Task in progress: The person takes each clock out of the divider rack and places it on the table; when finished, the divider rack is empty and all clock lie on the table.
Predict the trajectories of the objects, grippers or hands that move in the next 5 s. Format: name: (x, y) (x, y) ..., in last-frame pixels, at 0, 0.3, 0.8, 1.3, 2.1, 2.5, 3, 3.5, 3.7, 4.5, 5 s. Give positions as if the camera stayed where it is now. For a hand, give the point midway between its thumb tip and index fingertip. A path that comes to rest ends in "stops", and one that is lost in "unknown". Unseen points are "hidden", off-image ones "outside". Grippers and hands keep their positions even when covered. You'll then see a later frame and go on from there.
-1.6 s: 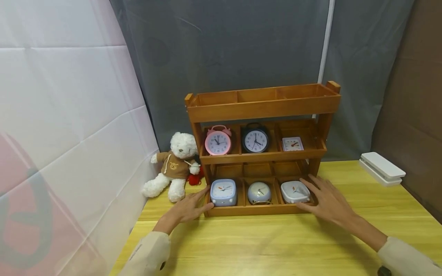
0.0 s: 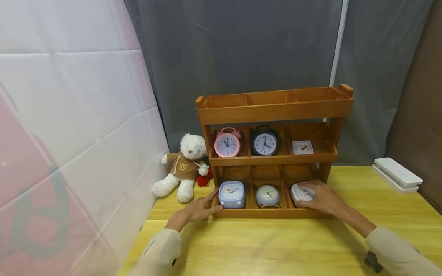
white rounded-square alarm clock: (303, 194) (310, 189) (329, 192) (346, 188) (337, 178) stops
right hand: (287, 193) (293, 188) (311, 190) (329, 185) (321, 175) (320, 174) (323, 176) (319, 183) (312, 184) (273, 188) (259, 193)

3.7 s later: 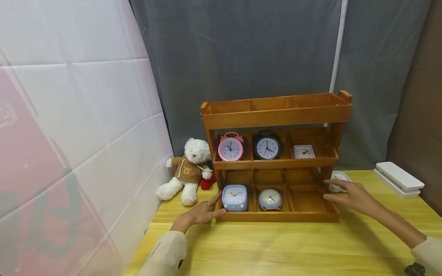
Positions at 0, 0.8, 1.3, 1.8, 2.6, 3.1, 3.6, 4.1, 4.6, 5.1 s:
round silver-blue alarm clock: (270, 199) (270, 199) (270, 199) (269, 200) (274, 191) (292, 192) (316, 193) (343, 192) (358, 199) (366, 203)
right hand: (313, 188) (276, 191) (262, 197) (255, 199) (259, 189) (276, 189) (300, 191) (326, 191) (342, 195) (351, 199)

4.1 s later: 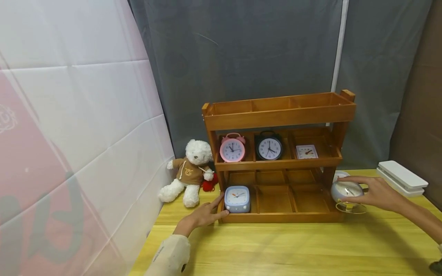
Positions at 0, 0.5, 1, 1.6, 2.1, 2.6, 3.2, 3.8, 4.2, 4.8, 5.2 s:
round silver-blue alarm clock: (347, 192) (363, 199) (370, 202) (369, 192) (367, 183) stops
right hand: (330, 191) (345, 195) (354, 199) (357, 189) (357, 178) (353, 174) (338, 175) (324, 180) (311, 181) (283, 183) (262, 187)

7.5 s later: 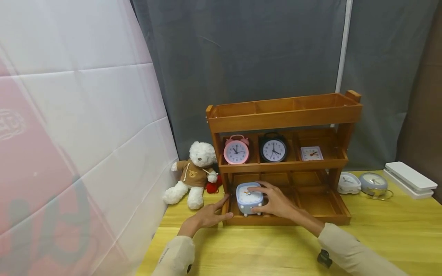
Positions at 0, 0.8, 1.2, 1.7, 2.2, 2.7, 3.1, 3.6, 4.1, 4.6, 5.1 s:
light blue square alarm clock: (249, 198) (274, 199) (292, 198) (312, 197) (333, 197) (350, 195) (369, 198) (380, 203) (387, 201) (390, 203) (394, 204)
right hand: (240, 199) (263, 201) (282, 200) (301, 199) (320, 199) (338, 197) (357, 199) (369, 203) (377, 203) (382, 204) (386, 204)

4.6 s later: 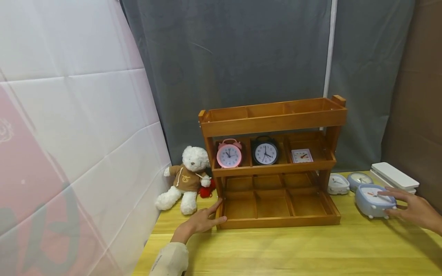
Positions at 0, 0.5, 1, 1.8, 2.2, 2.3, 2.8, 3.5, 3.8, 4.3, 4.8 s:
small lilac square clock: (302, 156) (302, 156) (302, 156) (302, 156) (302, 156) (302, 156) (302, 156) (303, 153) (309, 149) (332, 158) (349, 186)
right hand: (369, 203) (373, 203) (368, 191) (332, 159) (310, 151) (303, 151) (288, 152) (292, 148) (298, 145) (322, 154) (336, 182)

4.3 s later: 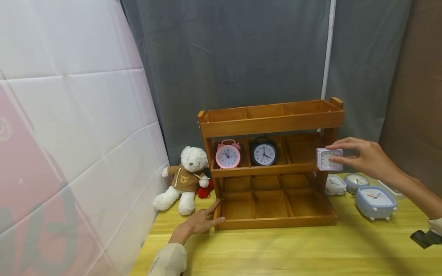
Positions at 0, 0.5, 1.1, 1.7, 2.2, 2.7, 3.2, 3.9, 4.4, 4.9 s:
small lilac square clock: (330, 159) (346, 187) (344, 198) (341, 204) (340, 205) stops
right hand: (320, 155) (333, 182) (329, 193) (327, 197) (327, 195) (320, 182) (289, 160) (259, 146) (257, 146) (260, 143)

